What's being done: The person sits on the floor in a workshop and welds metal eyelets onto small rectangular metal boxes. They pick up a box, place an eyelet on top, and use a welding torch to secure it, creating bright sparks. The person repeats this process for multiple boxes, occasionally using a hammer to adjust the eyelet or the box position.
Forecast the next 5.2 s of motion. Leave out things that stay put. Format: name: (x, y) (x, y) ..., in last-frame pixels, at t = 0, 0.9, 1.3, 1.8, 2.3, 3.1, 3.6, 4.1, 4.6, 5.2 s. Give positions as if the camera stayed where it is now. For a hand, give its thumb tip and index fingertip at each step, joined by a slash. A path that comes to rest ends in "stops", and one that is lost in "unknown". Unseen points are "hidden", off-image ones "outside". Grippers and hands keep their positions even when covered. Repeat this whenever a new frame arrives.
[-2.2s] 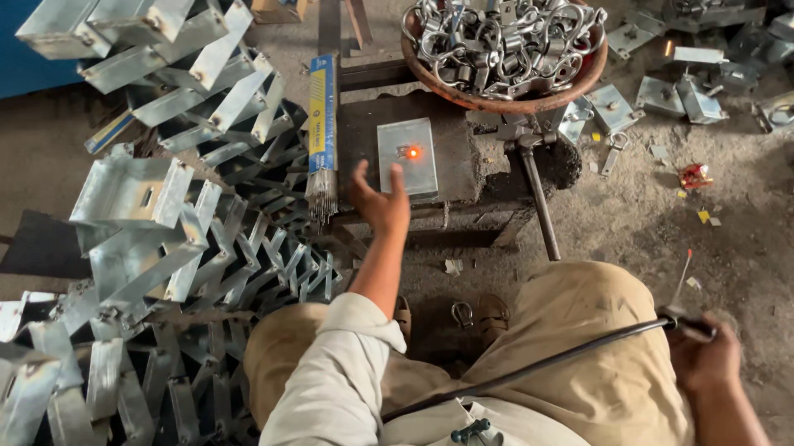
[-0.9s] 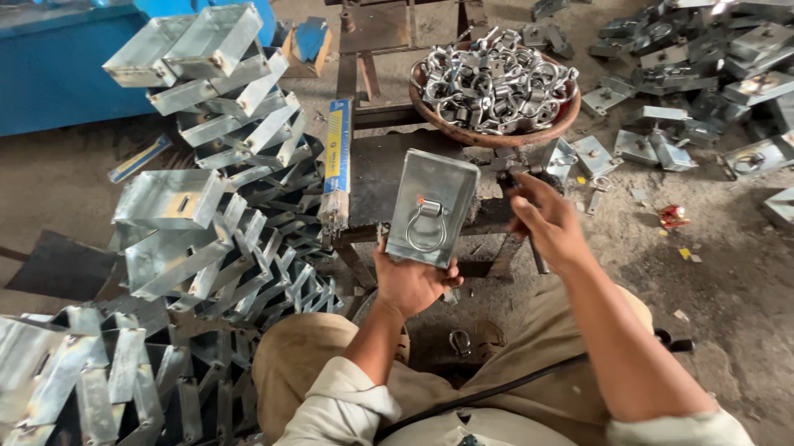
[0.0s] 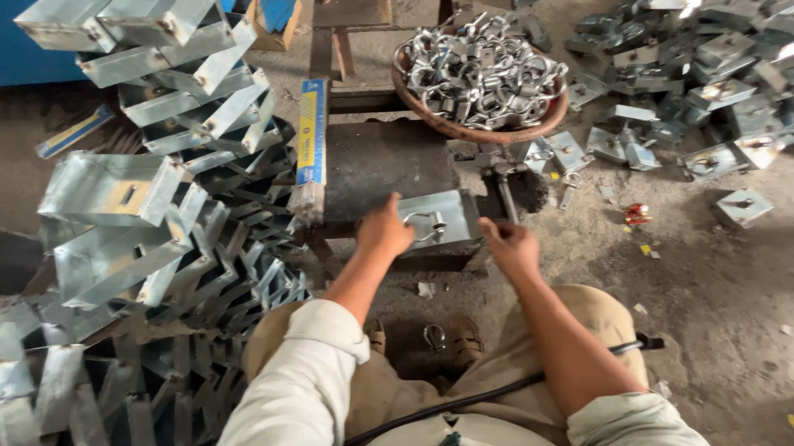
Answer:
metal box with attached eyelet: (434, 221) (438, 220) (440, 222) (438, 222) (439, 205) (413, 185) (410, 195) (406, 194) (409, 196) (412, 192)
black welding electrode holder with cable: (651, 343) (651, 343) (651, 343) (651, 343) (651, 343) (651, 343) (668, 371) (732, 237) (504, 213) (474, 211)
metal-handled hammer: (507, 202) (488, 247) (496, 242) (488, 248) (519, 223) (510, 212) (521, 226) stops
left hand: (412, 225)/(390, 192) (415, 221)/(400, 196) (412, 222)/(399, 193) (411, 223)/(399, 195) (401, 206)/(395, 184) (394, 228)/(368, 170) (379, 231)/(364, 170) stops
right hand: (488, 225)/(495, 228) (501, 262)/(494, 280) (503, 261)/(498, 277) (495, 265)/(491, 279) (531, 256)/(535, 237) (519, 247)/(538, 222) (663, 339)/(658, 359) (746, 247)/(731, 231) (473, 220)/(503, 200) (439, 232)/(465, 204)

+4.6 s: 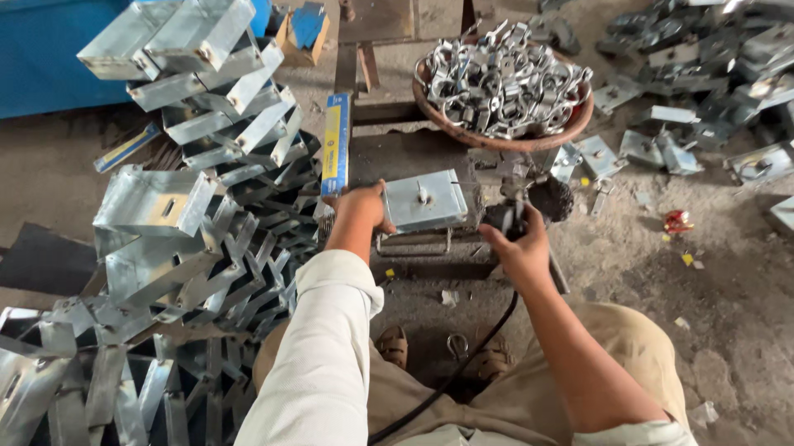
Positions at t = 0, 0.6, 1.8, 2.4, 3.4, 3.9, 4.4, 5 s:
black welding electrode holder with cable: (511, 217) (484, 215) (488, 214) (483, 218) (369, 261) (339, 248) (329, 252) (332, 251)
left hand: (395, 236)/(380, 180) (395, 236)/(382, 179) (393, 239)/(380, 183) (390, 237)/(376, 183) (470, 332)/(467, 310) (465, 330)/(461, 306) (459, 332)/(455, 307) (446, 328)/(449, 309)
right hand: (487, 224)/(518, 204) (454, 237)/(480, 209) (456, 235)/(470, 220) (454, 236)/(465, 220) (416, 276)/(414, 252) (415, 259)/(411, 232) stops

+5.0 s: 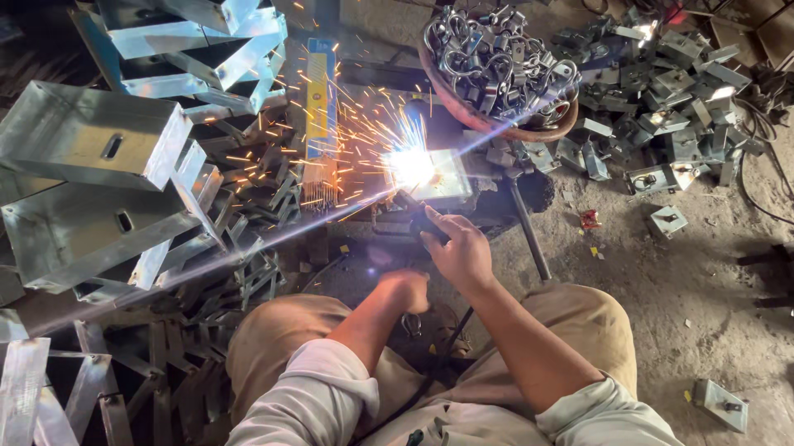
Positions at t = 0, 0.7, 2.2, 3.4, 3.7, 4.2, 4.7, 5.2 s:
metal box with attached eyelet: (428, 177) (428, 177) (428, 177) (428, 177) (411, 176) (425, 154) (416, 160) (409, 163)
black welding electrode holder with cable: (421, 218) (460, 234) (461, 227) (606, 353) (604, 364) (640, 344) stops
metal-handled hammer: (525, 219) (525, 219) (525, 219) (525, 219) (525, 219) (512, 201) (517, 195) (498, 182)
left hand: (422, 306)/(422, 287) (423, 307)/(424, 281) (429, 313)/(421, 288) (417, 226)/(399, 161) (378, 212)/(365, 134) (414, 173)/(440, 78) (415, 176)/(434, 84) (413, 180)/(441, 94)
right hand: (424, 237)/(428, 206) (449, 243)/(464, 208) (437, 242)/(455, 212) (613, 345)/(594, 341) (598, 346)/(599, 361) (506, 224)/(512, 213) (506, 224)/(515, 202) (490, 209)/(493, 191)

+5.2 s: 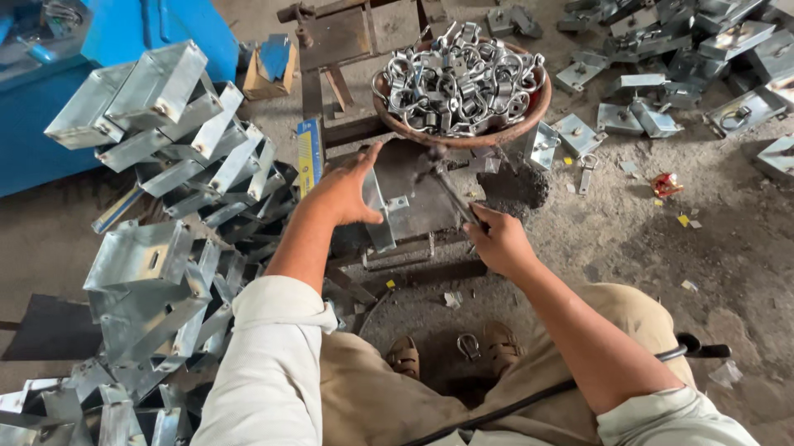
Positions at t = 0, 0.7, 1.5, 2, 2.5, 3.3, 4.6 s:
metal box with attached eyelet: (375, 206) (360, 209) (565, 211) outside stops
metal-handled hammer: (455, 198) (486, 207) (492, 202) (495, 200) (489, 201) stops
slotted metal box: (136, 256) (136, 256) hidden hidden hidden (76, 257) (396, 232)
left hand: (377, 221)/(374, 136) (368, 229)/(379, 147) (619, 260)/(667, 209) (479, 250)/(472, 218) (303, 324)/(292, 302) (152, 250)/(122, 245) (418, 201)/(405, 202)
right hand: (467, 224)/(471, 203) (506, 240)/(498, 211) (477, 239)/(490, 207) (485, 239)/(502, 204) (480, 248)/(493, 214) (479, 232)/(499, 195) (436, 254)/(447, 217)

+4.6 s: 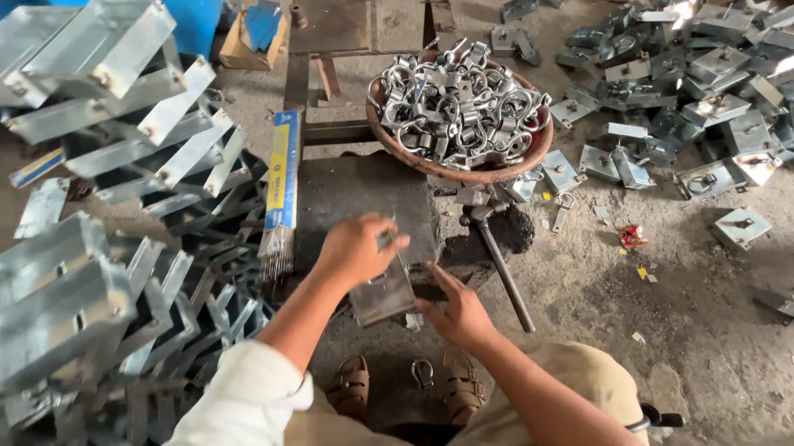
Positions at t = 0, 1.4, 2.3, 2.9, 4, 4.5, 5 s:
metal-handled hammer: (500, 264) (500, 264) (500, 264) (490, 243) (479, 256) (489, 269) (495, 277)
slotted metal box: (378, 282) (356, 284) (356, 284) (356, 284) (368, 238) (369, 245) (373, 231)
metal eyelet ring with tab: hidden (327, 174) (319, 310) (360, 239) (355, 199) (368, 238) (371, 220)
left hand: (405, 241)/(388, 237) (315, 188)/(307, 185) (319, 282)/(319, 289) (353, 209)/(352, 210) (365, 248)/(361, 253) (374, 238)/(369, 222) (373, 219)/(376, 216)
right hand: (417, 303)/(433, 259) (437, 264)/(446, 227) (458, 286)/(462, 260) (505, 275)/(515, 247) (508, 279)/(518, 262) (508, 288)/(525, 263) (662, 391)/(667, 403)

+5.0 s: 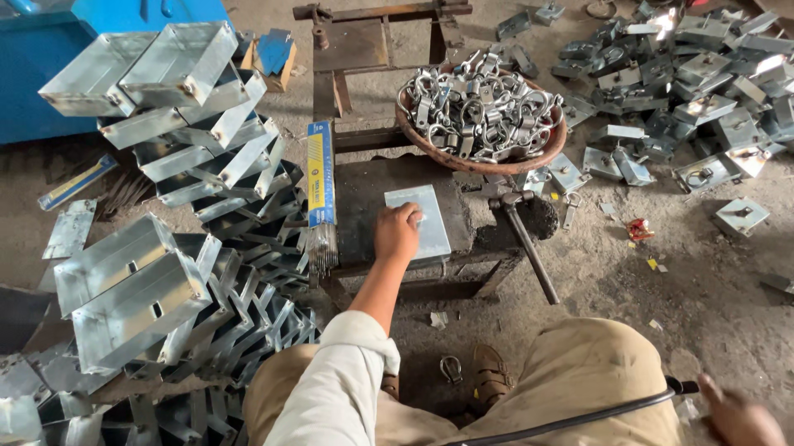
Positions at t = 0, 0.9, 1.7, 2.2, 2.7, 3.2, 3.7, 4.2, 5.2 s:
black welding electrode holder with cable: (686, 387) (572, 227) (510, 237) (521, 238) (502, 245) (493, 252) (487, 252) stops
right hand: (695, 366)/(701, 381) (555, 237)/(562, 231) (488, 266)/(523, 225) (503, 267)/(533, 235) (485, 261)/(507, 236) (474, 265)/(493, 242) (470, 265)/(488, 241) stops

